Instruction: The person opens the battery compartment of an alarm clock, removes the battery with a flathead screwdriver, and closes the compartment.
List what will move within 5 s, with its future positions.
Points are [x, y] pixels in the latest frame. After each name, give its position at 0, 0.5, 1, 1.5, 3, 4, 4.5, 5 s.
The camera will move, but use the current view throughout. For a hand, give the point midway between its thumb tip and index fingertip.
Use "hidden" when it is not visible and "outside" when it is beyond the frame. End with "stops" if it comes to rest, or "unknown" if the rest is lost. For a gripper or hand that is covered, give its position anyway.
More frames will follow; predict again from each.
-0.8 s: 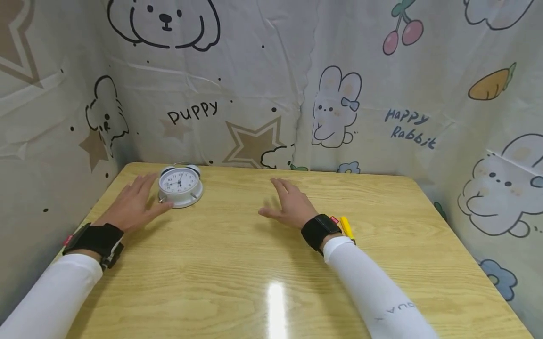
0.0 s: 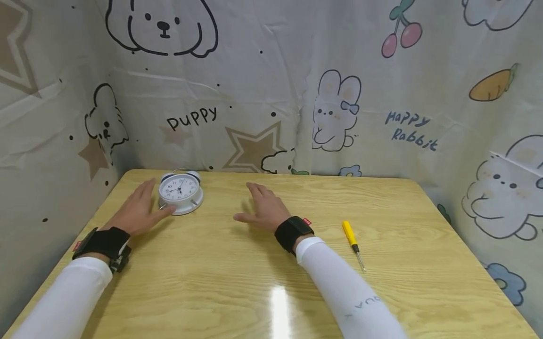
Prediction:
white twin-bell alarm clock: [181, 191] [181, 191] [181, 191] [182, 195] [182, 193] [187, 199] [194, 203] [205, 209]
left hand: [164, 192] [166, 191] [170, 194] [166, 195] [168, 193] [174, 199] [180, 204] [192, 207]
right hand: [237, 198] [226, 199] [219, 195] [210, 193] [185, 195] [191, 199] [202, 203] [215, 208]

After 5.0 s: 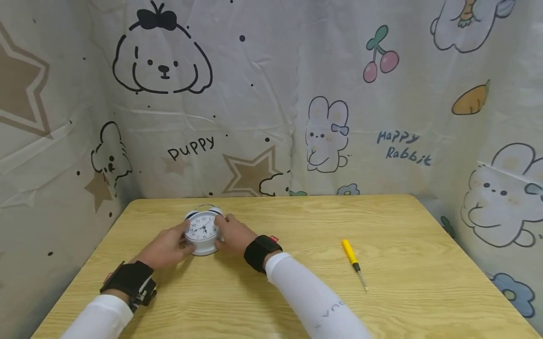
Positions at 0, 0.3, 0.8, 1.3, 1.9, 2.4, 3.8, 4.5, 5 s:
white twin-bell alarm clock: [203, 232] [210, 232] [225, 237] [241, 243] [257, 254] [265, 260] [271, 277] stops
left hand: [191, 231] [198, 234] [212, 236] [228, 243] [242, 252] [249, 260] [255, 277] [255, 275] [250, 263]
right hand: [213, 231] [221, 232] [234, 237] [250, 246] [265, 258] [273, 265] [280, 283] [277, 282] [285, 267]

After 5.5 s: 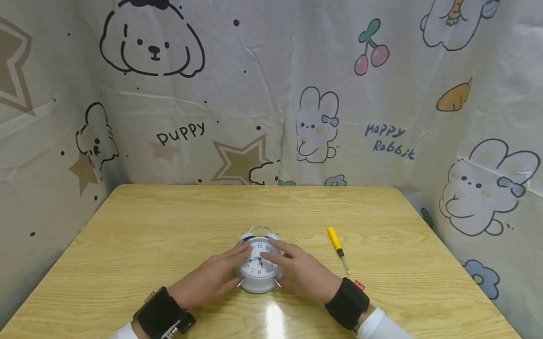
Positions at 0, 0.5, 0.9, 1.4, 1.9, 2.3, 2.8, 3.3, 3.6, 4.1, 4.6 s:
white twin-bell alarm clock: [259, 263] [259, 263] [259, 264] [259, 263] [260, 261] [260, 253] [261, 252] [264, 256] [265, 262] [267, 268] [267, 274]
left hand: [243, 259] [242, 261] [244, 257] [244, 249] [244, 252] [241, 244] [241, 242] [241, 240] [245, 242] [248, 247] [249, 252]
right hand: [264, 264] [263, 264] [265, 263] [264, 256] [267, 250] [270, 249] [273, 242] [276, 237] [275, 238] [275, 250] [275, 257]

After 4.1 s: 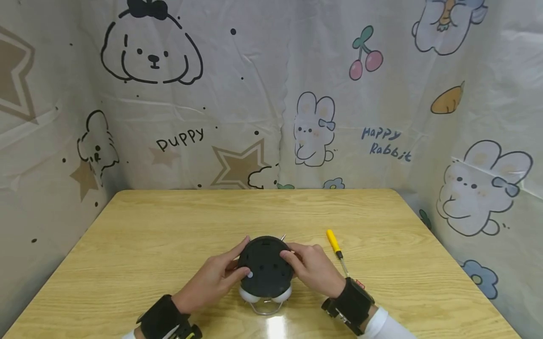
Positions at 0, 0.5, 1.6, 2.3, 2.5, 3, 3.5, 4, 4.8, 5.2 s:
white twin-bell alarm clock: [266, 270] [266, 277] [268, 288] stops
black battery cover: [265, 246] [265, 253] [266, 266] stops
left hand: [247, 250] [248, 255] [250, 269] [250, 262] [254, 264] [256, 272] stops
right hand: [274, 253] [274, 259] [273, 268] [275, 259] [274, 255] [266, 261] [261, 264] stops

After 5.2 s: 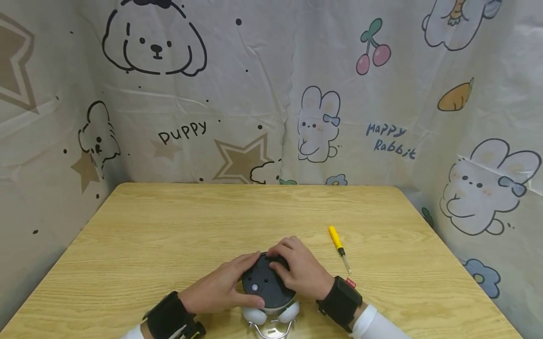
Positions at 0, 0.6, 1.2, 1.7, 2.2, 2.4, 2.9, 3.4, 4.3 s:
black battery cover: [268, 263] [269, 262] [268, 262] [268, 261] [269, 262] [269, 261] [274, 256] [283, 250] [298, 251]
right hand: [262, 258] [262, 257] [261, 257] [261, 257] [263, 258] [264, 258] [271, 250] [279, 244] [294, 243]

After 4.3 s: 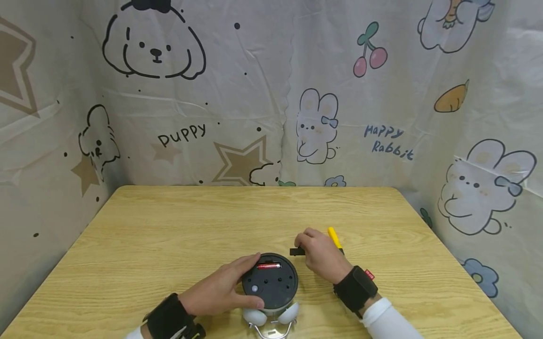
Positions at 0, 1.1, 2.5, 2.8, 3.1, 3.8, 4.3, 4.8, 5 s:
black battery cover: [298, 251] [302, 260] stops
yellow-handled screwdriver: [339, 247] [339, 247] [339, 247] [337, 243] [336, 240] [335, 235] stops
right hand: [293, 244] [296, 252] [302, 242] [306, 239] [313, 234] [322, 230] [324, 231] stops

